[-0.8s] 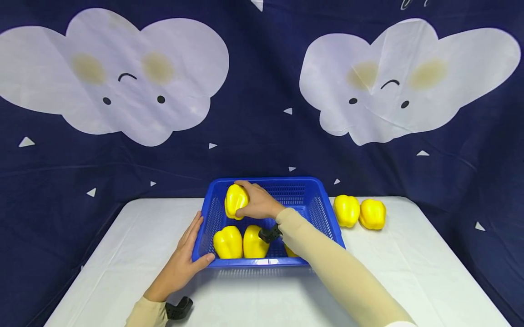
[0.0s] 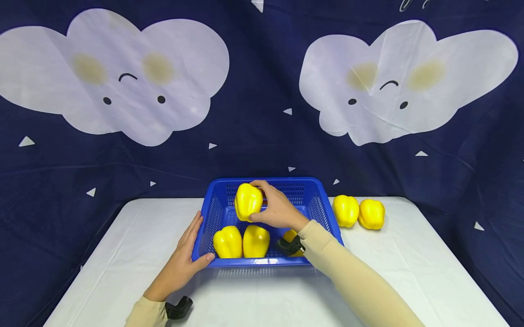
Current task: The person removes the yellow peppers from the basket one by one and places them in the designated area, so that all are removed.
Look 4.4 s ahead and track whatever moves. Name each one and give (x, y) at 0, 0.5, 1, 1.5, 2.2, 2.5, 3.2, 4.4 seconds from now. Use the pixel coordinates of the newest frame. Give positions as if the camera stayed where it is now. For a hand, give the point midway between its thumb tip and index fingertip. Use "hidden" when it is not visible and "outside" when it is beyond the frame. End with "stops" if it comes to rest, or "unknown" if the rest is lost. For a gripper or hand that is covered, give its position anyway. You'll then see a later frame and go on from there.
yellow bell pepper: (249, 202) (265, 202) (285, 200) (309, 200) (341, 199) (353, 200) (379, 200) (397, 200)
right hand: (250, 201) (266, 201) (288, 199) (313, 200) (346, 200) (358, 200) (384, 201) (404, 200)

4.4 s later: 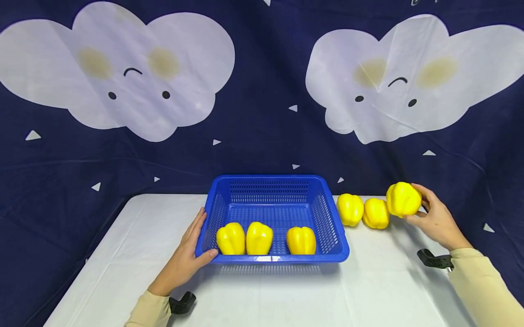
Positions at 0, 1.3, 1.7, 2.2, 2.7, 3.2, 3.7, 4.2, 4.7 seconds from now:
yellow bell pepper: (404, 200) (407, 212) stops
right hand: (410, 200) (414, 212) unknown

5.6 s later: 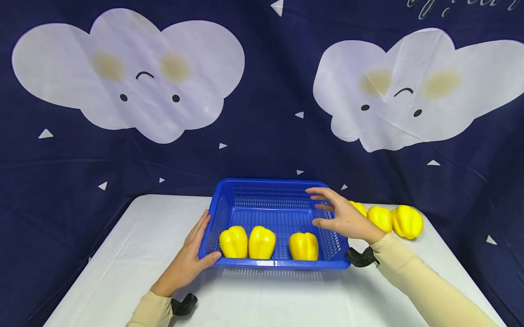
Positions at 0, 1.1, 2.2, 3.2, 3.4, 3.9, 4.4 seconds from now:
yellow bell pepper: (304, 247) (304, 247) (298, 244) (295, 230) (297, 226) (304, 217) (319, 211)
right hand: (311, 207) (294, 236) (299, 246) (296, 232) (299, 227) (306, 218) (323, 210)

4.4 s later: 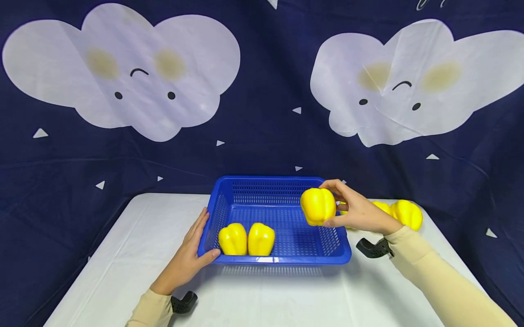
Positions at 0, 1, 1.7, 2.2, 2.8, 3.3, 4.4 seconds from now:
yellow bell pepper: (318, 207) (346, 208) (364, 216) (371, 222) (369, 230) (365, 235) (361, 244)
right hand: (322, 206) (350, 207) (370, 215) (376, 221) (373, 229) (371, 234) (365, 243)

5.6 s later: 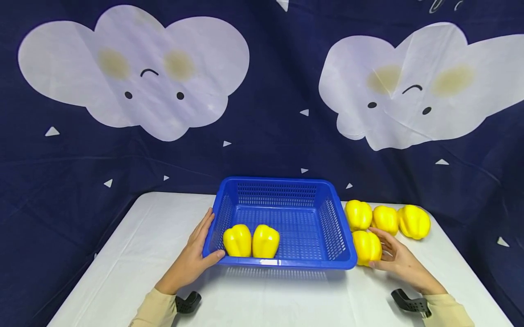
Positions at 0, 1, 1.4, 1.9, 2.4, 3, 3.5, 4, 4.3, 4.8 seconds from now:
right hand: (371, 245) (363, 219) (340, 210) (312, 203) (289, 204) (269, 220) (268, 236) (265, 238) stops

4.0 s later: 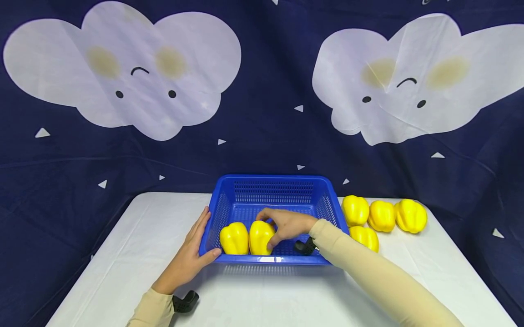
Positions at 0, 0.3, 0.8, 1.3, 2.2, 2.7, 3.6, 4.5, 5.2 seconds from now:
yellow bell pepper: (262, 238) (262, 236) (262, 235) (262, 236) (261, 233) (261, 227) (272, 218) (297, 214) (328, 214)
right hand: (262, 236) (261, 236) (261, 236) (260, 239) (263, 234) (263, 230) (273, 219) (300, 215) (332, 216)

